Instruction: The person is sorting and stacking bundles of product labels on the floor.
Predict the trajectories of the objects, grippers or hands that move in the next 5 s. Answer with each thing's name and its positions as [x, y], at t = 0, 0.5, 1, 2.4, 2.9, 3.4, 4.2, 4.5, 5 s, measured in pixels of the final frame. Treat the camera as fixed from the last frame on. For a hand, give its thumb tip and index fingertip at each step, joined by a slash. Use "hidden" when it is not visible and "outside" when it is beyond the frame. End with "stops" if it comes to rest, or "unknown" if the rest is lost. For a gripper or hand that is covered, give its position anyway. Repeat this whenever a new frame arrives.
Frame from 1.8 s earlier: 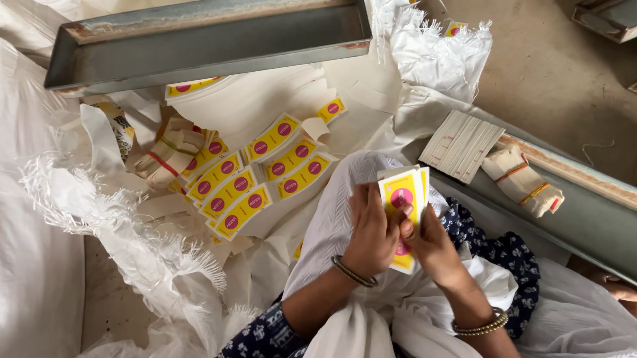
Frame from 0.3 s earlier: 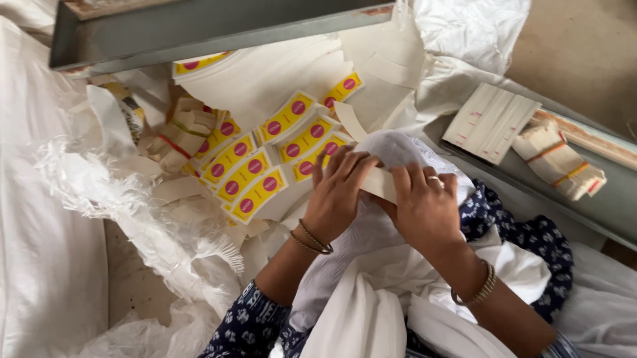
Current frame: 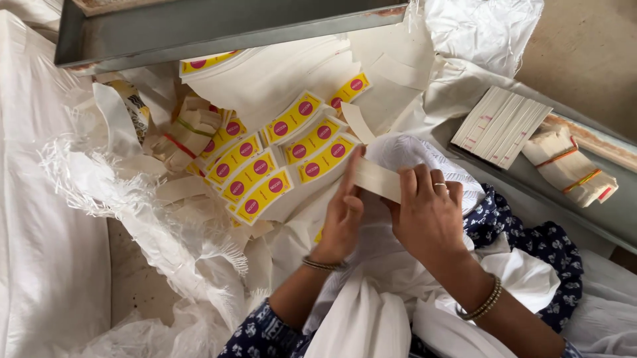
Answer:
stack of yellow and pink labels: [382, 181] [387, 184] [400, 196] outside outside [536, 144] [537, 151] stops
label bundle with orange rubber bands: [568, 168] [568, 168] [568, 168] [584, 175] outside stops
left hand: [329, 182]/[337, 149] [345, 173]/[351, 138] [377, 158]/[383, 144] [589, 177]/[619, 175] [537, 152]/[547, 152] [504, 162]/[523, 132] [489, 175]/[523, 140] [498, 168]/[543, 146] [509, 187]/[553, 146]
right hand: [386, 200]/[403, 169] [376, 194]/[404, 179] [395, 207]/[426, 188] outside outside [523, 142]/[546, 147] [548, 150]/[571, 139] [538, 155]/[557, 138] [536, 153]/[544, 139]

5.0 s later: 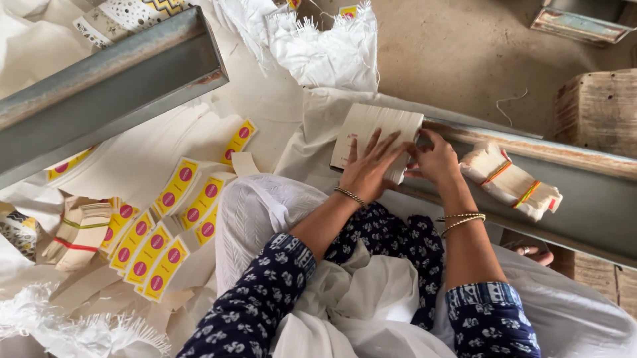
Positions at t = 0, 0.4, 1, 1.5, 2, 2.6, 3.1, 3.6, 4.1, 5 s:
label bundle with orange rubber bands: [511, 181] [472, 165] [434, 149] [347, 188] [347, 188] [347, 188] [347, 188] [347, 188] [347, 188] [445, 159]
stack of yellow and pink labels: [177, 186] [177, 186] [177, 186] [176, 189] [175, 191] [168, 183] [199, 240] [227, 237] [242, 237] [509, 131]
left hand: [394, 187]/[410, 143] [391, 179]/[398, 142] [203, 162]/[191, 149] [170, 186]/[154, 171] [135, 226]/[122, 216] [136, 237]/[112, 223] [124, 247]/[151, 223] [166, 266]/[169, 231] [202, 249]/[192, 238] [434, 159]/[456, 143]

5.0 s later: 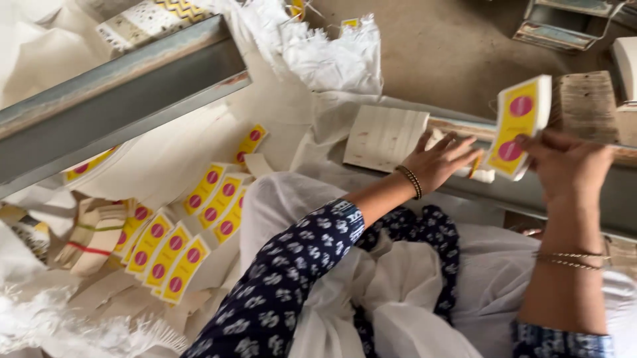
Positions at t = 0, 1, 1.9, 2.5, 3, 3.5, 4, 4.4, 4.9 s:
label bundle with orange rubber bands: [461, 156] [519, 171] [519, 171] hidden hidden hidden [394, 184] stops
stack of yellow and pink labels: [520, 127] [420, 144] [414, 148] hidden hidden hidden hidden hidden hidden
fanned stack of yellow and pink labels: hidden hidden hidden hidden hidden hidden hidden [219, 213] [184, 217]
left hand: [448, 158]/[470, 141] [401, 172]/[406, 141] [403, 189]/[407, 138] [410, 175]/[421, 141] [289, 176]/[281, 157] [246, 198]/[227, 177] [225, 209]/[211, 199] [194, 223]/[185, 203] [178, 226]/[170, 205]
right hand: [520, 136]/[533, 131] [417, 145]/[428, 138] [418, 145]/[426, 125] unknown

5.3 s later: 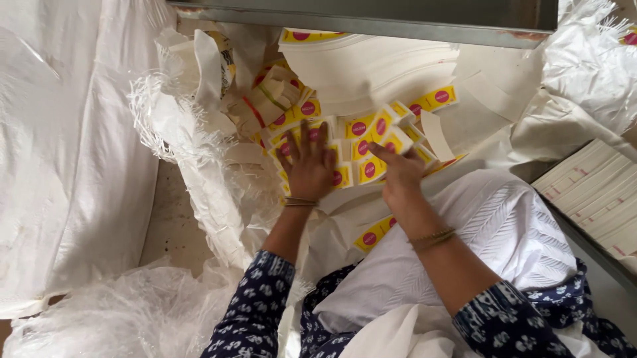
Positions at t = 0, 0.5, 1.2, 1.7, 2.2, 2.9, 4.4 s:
fanned stack of yellow and pink labels: [384, 141] [341, 147] [382, 139] [347, 147] [392, 145] [597, 140] outside
left hand: [324, 147]/[316, 122] [332, 151]/[322, 126] [331, 147]/[323, 121] [333, 150]/[322, 122] [330, 146]/[321, 120] [338, 147]/[332, 122] outside/[622, 275]
right hand: [371, 145]/[389, 128] [353, 158]/[357, 131] [377, 149]/[391, 137] [358, 155]/[366, 134] [381, 141]/[396, 138] [635, 132]/[619, 114] outside

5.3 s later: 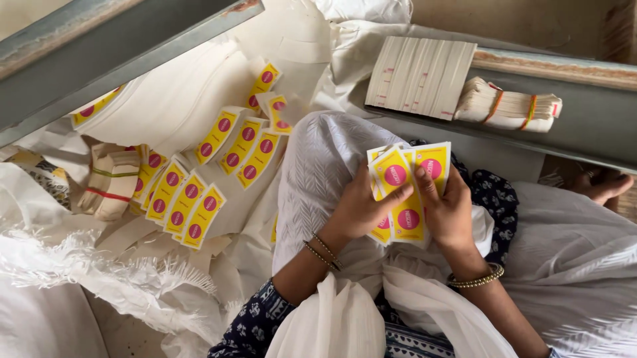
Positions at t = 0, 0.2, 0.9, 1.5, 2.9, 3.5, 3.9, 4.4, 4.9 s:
fanned stack of yellow and pink labels: [408, 191] [413, 186] [401, 202] [398, 202] [317, 217] [316, 205] [354, 195] [367, 194] [355, 205]
few loose yellow and pink labels: hidden hidden hidden hidden hidden hidden [282, 222] [313, 218] [349, 207]
left hand: [396, 181]/[389, 158] [406, 193]/[388, 173] [348, 189]/[345, 172] [389, 188]/[370, 149] [313, 229]/[302, 199] [298, 124]/[291, 118] [227, 203]/[220, 200] [259, 197]/[276, 197] [317, 178]/[319, 162]
right hand: [419, 172]/[418, 171] [413, 178]/[422, 181] [446, 180]/[438, 175] [405, 197]/[394, 189] [322, 231]/[330, 203] [315, 224]/[338, 195] [355, 207]/[362, 197] [371, 202]/[369, 190] [374, 191]/[358, 187]

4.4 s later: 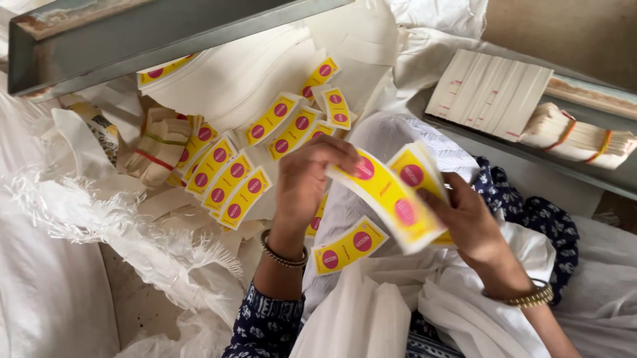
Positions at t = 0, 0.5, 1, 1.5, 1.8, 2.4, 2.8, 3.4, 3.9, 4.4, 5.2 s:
fanned stack of yellow and pink labels: [423, 187] [416, 194] [417, 193] [423, 200] [426, 198] [411, 191] [417, 206] [428, 211] [426, 209] [429, 207] [422, 209]
few loose yellow and pink labels: [386, 194] [409, 195] hidden hidden hidden hidden hidden hidden hidden hidden hidden
single yellow and pink label: [347, 249] [347, 249] [337, 234] [424, 194] [426, 191] hidden hidden hidden hidden hidden hidden
single yellow and pink label: [337, 107] [337, 107] [337, 107] [337, 107] [355, 129] [405, 190] hidden hidden hidden hidden hidden
left hand: [333, 164]/[354, 166] [385, 159]/[392, 142] [325, 245]/[327, 233] [349, 124]/[340, 108] [350, 94]/[332, 64] [391, 193]/[379, 151] [378, 152]/[373, 123] [327, 110]/[340, 97] [336, 80]/[333, 82] [339, 77]/[340, 80] [346, 132]/[335, 115]
right hand: [429, 195]/[424, 184] [436, 183]/[414, 179] [414, 201]/[421, 176] [424, 198]/[428, 180] [425, 195]/[428, 180] [429, 184]/[421, 174] [408, 202]/[424, 186] [415, 204]/[422, 189] [415, 202]/[419, 185] [418, 199]/[422, 183] [412, 205]/[416, 186]

